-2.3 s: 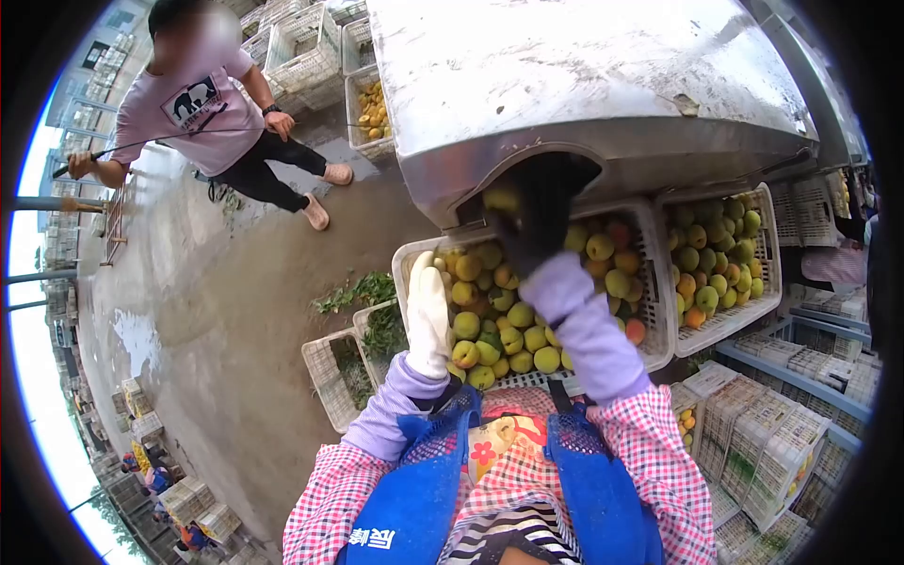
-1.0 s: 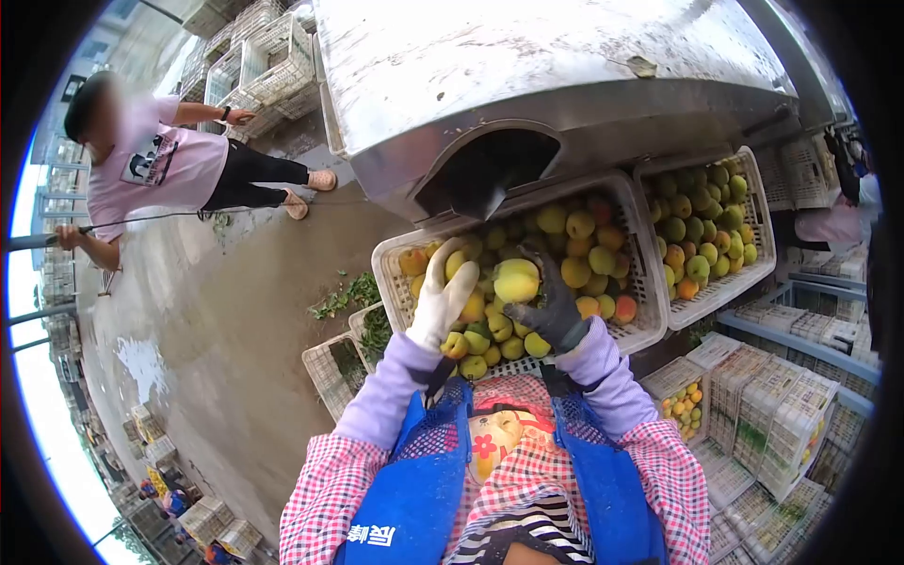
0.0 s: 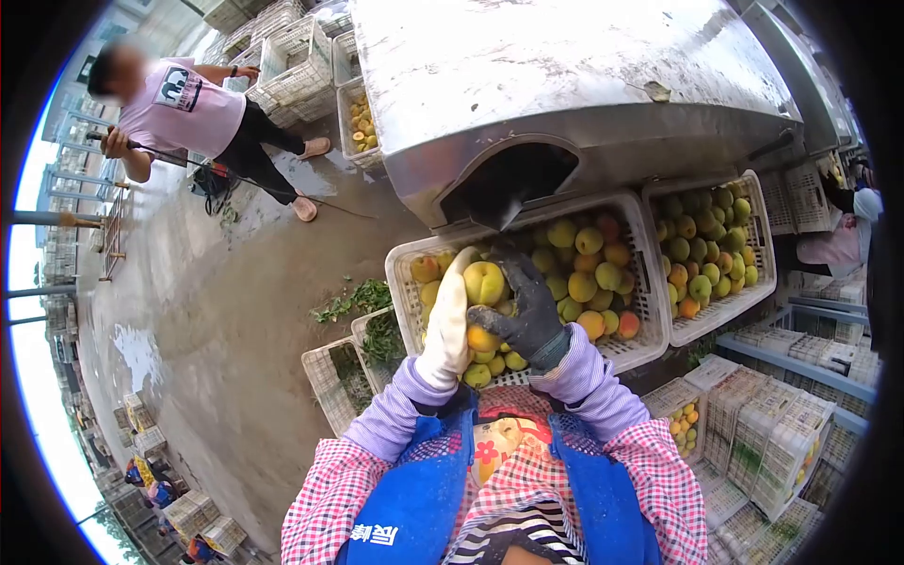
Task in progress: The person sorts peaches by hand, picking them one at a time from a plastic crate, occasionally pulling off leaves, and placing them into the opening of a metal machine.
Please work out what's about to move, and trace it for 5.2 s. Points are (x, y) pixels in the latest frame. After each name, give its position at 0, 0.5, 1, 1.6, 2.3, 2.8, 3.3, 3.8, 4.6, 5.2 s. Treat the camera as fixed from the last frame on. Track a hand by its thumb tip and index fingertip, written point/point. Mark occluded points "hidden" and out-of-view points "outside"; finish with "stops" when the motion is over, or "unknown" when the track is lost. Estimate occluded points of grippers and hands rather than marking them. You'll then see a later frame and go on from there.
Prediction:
yellow peach: (483, 282) (483, 201) hidden hidden hidden hidden hidden hidden hidden hidden
orange-yellow peach: (483, 336) (469, 317) (478, 287) (489, 188) hidden hidden hidden hidden hidden hidden
yellow-green blushed peach: hidden hidden hidden hidden hidden hidden (512, 308) (497, 294) (486, 192) hidden
pale green peach: hidden hidden hidden hidden hidden (477, 256) (470, 282) (458, 271) (449, 283) (494, 275)
green peach with leaves: hidden hidden hidden hidden hidden hidden (479, 333) (470, 321) (455, 332) (460, 311)
left hand: (468, 289)/(471, 257) (460, 283)/(456, 246) (477, 277)/(464, 239) (435, 260)/(433, 244) (494, 263)/(463, 244) (491, 253)/(476, 245) (473, 297)/(477, 266) (464, 292)/(457, 245) (459, 307)/(445, 256) (506, 294)/(471, 241)
right hand: (470, 319)/(488, 258) (476, 207)/(493, 180) (466, 313)/(483, 263) (478, 202)/(499, 168) (504, 257)/(504, 244) (492, 258)/(493, 236) (509, 339)/(522, 279) (484, 327)/(511, 265) (471, 211)/(493, 173) (467, 306)/(504, 241)

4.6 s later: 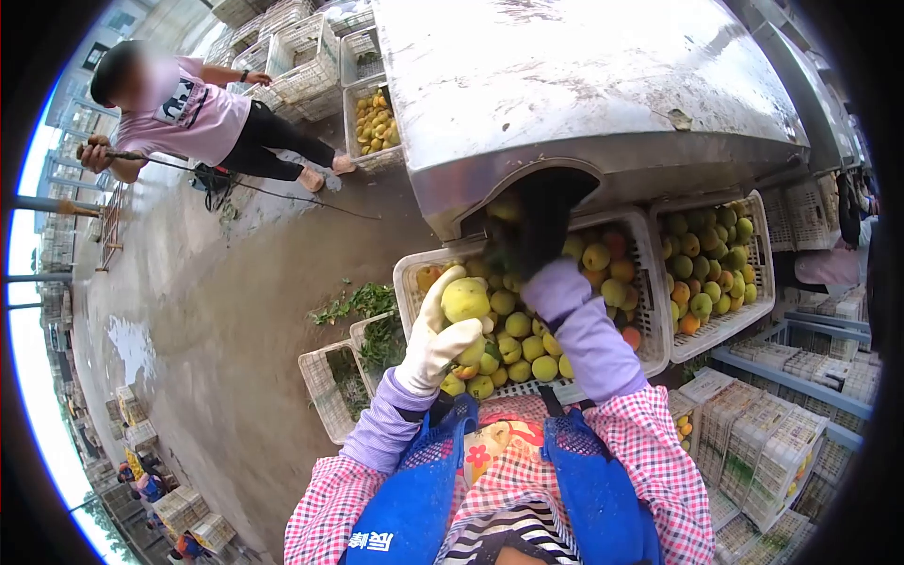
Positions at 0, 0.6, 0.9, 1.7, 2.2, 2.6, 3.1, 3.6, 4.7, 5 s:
pale green peach: (465, 299) (510, 294) (513, 268) hidden hidden hidden hidden hidden hidden hidden
green peach with leaves: (469, 349) (474, 328) (477, 317) (474, 303) (504, 252) hidden hidden hidden hidden hidden
red and yellow peach: hidden hidden hidden hidden hidden (484, 316) (494, 318) (523, 324) (511, 367) (507, 378)
left hand: (475, 325)/(460, 272) (521, 312)/(490, 259) (506, 306)/(479, 255) (446, 266)/(475, 254) (450, 277)/(458, 259) (470, 345)/(463, 313) (483, 343)/(461, 328) (486, 342)/(461, 328) (467, 331)/(456, 329) (476, 355)/(471, 339)
right hand: (488, 228)/(511, 190) (483, 324)/(521, 260) (495, 295)/(523, 237) (511, 262)/(509, 228) (495, 264)/(516, 220) (498, 284)/(492, 257) (497, 334)/(481, 300) (516, 350)/(527, 301) (461, 347)/(460, 313) (481, 328)/(486, 293)

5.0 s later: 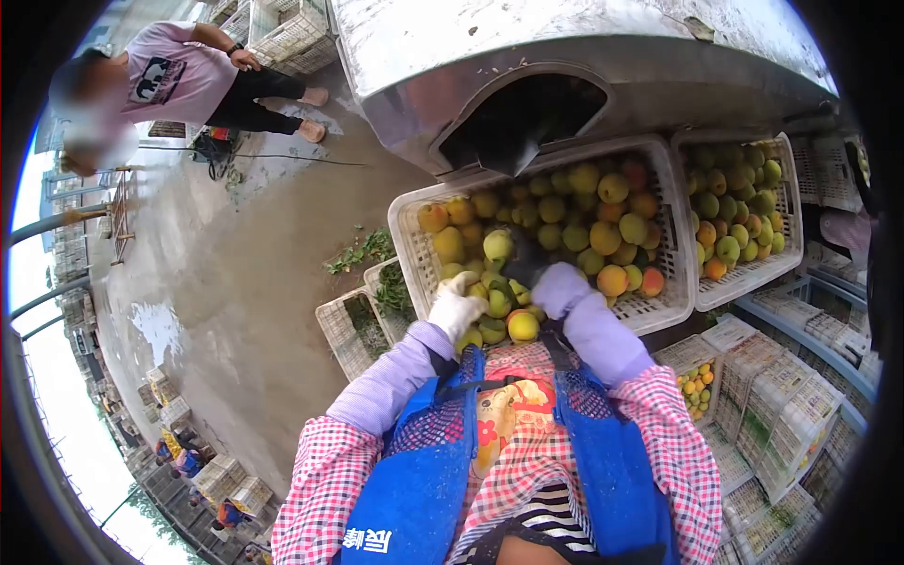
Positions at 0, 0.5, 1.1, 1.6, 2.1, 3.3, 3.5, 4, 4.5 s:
light green peach: (499, 244) (500, 260) (516, 263) (493, 122) hidden hidden hidden hidden hidden
yellow peach with red patch: hidden hidden (483, 281) (475, 239) (495, 190) hidden hidden hidden hidden
yellow peach: hidden hidden hidden hidden hidden (543, 242) (548, 245) (538, 252) (533, 259)
left hand: (483, 298)/(479, 281) (513, 284)/(506, 254) (491, 252)/(515, 241) (446, 222)/(472, 201) (439, 208)/(456, 191) (466, 225)/(431, 207) (454, 219)/(425, 206) (460, 227)/(450, 223) (499, 276)/(525, 242)
right hand: (489, 268)/(493, 230) (503, 285)/(490, 257) (507, 302)/(524, 230) (474, 164)/(495, 121) (481, 208)/(511, 150) (550, 261)/(543, 217) (531, 275)/(542, 213) (535, 279)/(532, 232) (514, 297)/(536, 227)

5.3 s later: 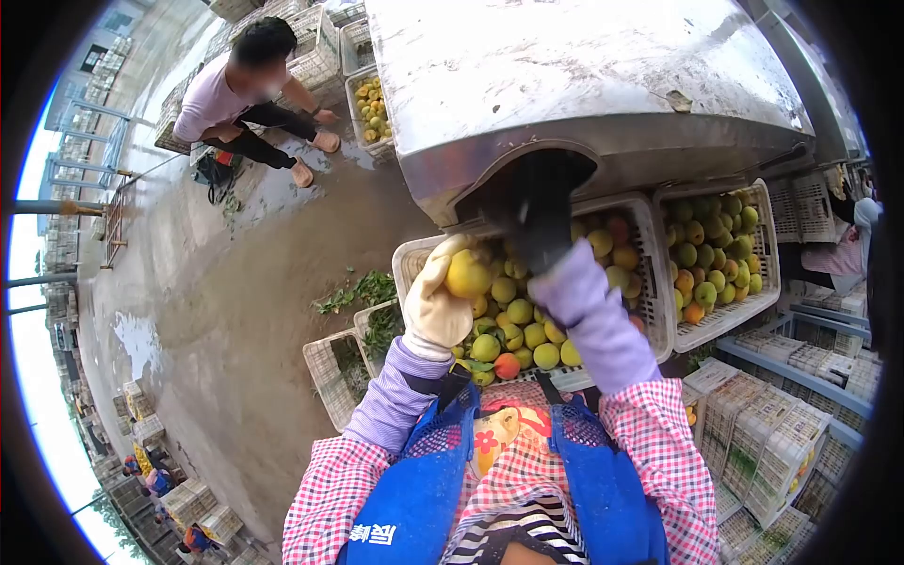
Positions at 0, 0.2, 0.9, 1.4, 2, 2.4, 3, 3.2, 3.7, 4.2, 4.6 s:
red and yellow peach: (506, 366) (506, 366) (506, 366) (506, 366) (506, 366) (506, 366) (506, 366) (504, 365) (503, 315) (437, 300) (445, 308)
yellow peach: hidden hidden hidden (483, 329) (472, 282) (507, 229) hidden hidden hidden hidden hidden
golden peach: hidden hidden hidden hidden hidden hidden (544, 313) (543, 312) (543, 306) (502, 201) hidden
left hand: (440, 261)/(465, 236) (470, 272)/(477, 232) (487, 301)/(473, 290) (485, 292)/(502, 277) (446, 257)/(465, 239) (441, 265)/(455, 240) (508, 380)/(528, 355) (503, 380)/(515, 352) (519, 327)/(519, 301) (410, 293)/(454, 267) (412, 298)/(469, 271)
right hand: (476, 232)/(505, 177) (467, 290)/(491, 234) (495, 290)/(497, 279) (494, 322)/(517, 259) (485, 247)/(519, 191) (488, 247)/(526, 202) (541, 323)/(548, 322) (540, 324)/(544, 323) (536, 338)/(547, 285) (494, 225)/(519, 182) (485, 320)/(496, 249)

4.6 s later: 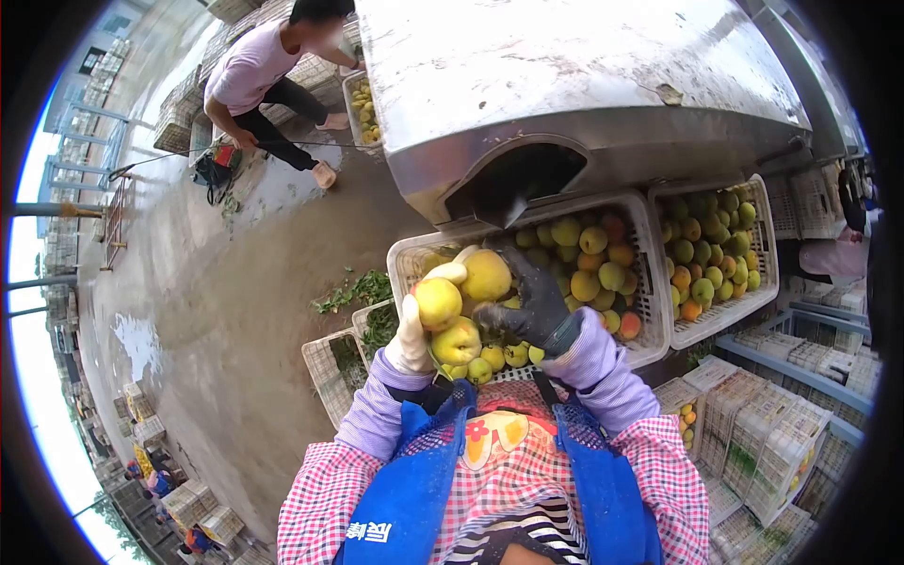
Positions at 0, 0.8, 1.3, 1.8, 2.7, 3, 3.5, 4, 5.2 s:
red and yellow peach: (436, 304) (447, 276) (483, 279) (492, 173) hidden hidden hidden hidden hidden
yellow peach: (483, 275) (490, 191) hidden hidden hidden hidden hidden hidden hidden
yellow-green peach with leaf: (455, 340) (457, 322) (472, 340) (458, 299) (482, 179) hidden hidden hidden hidden
pale green peach: hidden hidden hidden hidden hidden hidden hidden (499, 345) (463, 346)
left hand: (403, 294)/(460, 268) (431, 269)/(452, 246) (458, 259)/(498, 268) (417, 246)/(467, 245) (427, 259)/(451, 254) (505, 307)/(500, 279) (509, 328)/(515, 286) (511, 302)/(502, 272) (499, 315)/(486, 250)
right hand: (475, 316)/(487, 245) (472, 215)/(491, 169) (475, 317)/(482, 247) (472, 216)/(497, 163) (475, 210)/(483, 175) (541, 263)/(544, 251) (528, 313)/(528, 308) (516, 321)/(530, 270) (503, 327)/(497, 254)

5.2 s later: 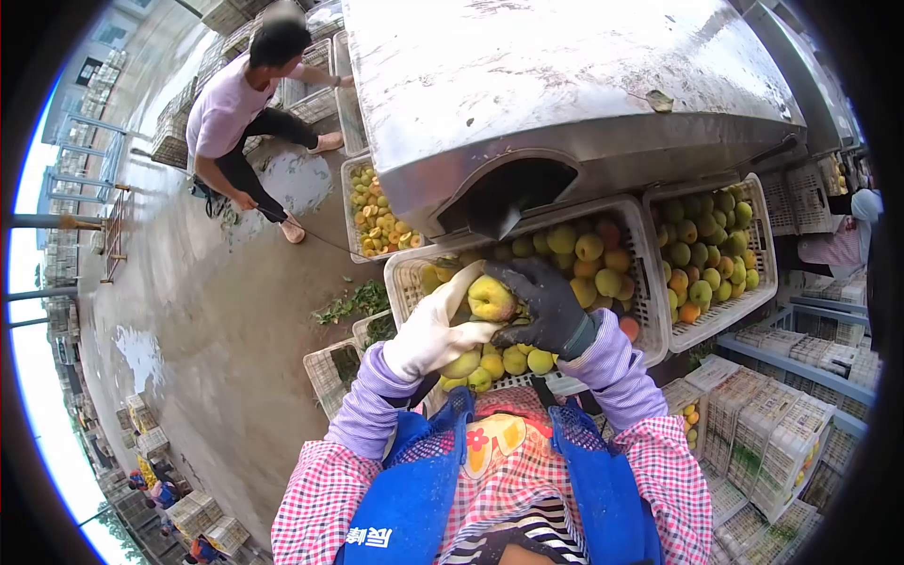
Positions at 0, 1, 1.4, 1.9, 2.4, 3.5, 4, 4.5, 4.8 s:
pale green peach: (459, 359) (475, 301) (487, 273) (467, 273) hidden hidden hidden hidden hidden
yellow-green peach: hidden hidden hidden hidden hidden (496, 316) (457, 286) (492, 282) (483, 188)
left hand: (494, 328)/(479, 263) (444, 269)/(446, 239) (451, 275)/(462, 253) (437, 257)/(468, 238) (489, 279)/(491, 267) (514, 320)/(505, 262) (437, 286)/(445, 257) (492, 297)/(477, 242) (458, 286)/(448, 253)
right hand: (498, 339)/(490, 267) (464, 335)/(479, 269) (474, 296)/(502, 241) (459, 302)/(476, 240) (490, 213)/(502, 185) (505, 324)/(533, 264) (470, 234)/(495, 183) (476, 313)/(508, 248) (458, 206)/(487, 168)

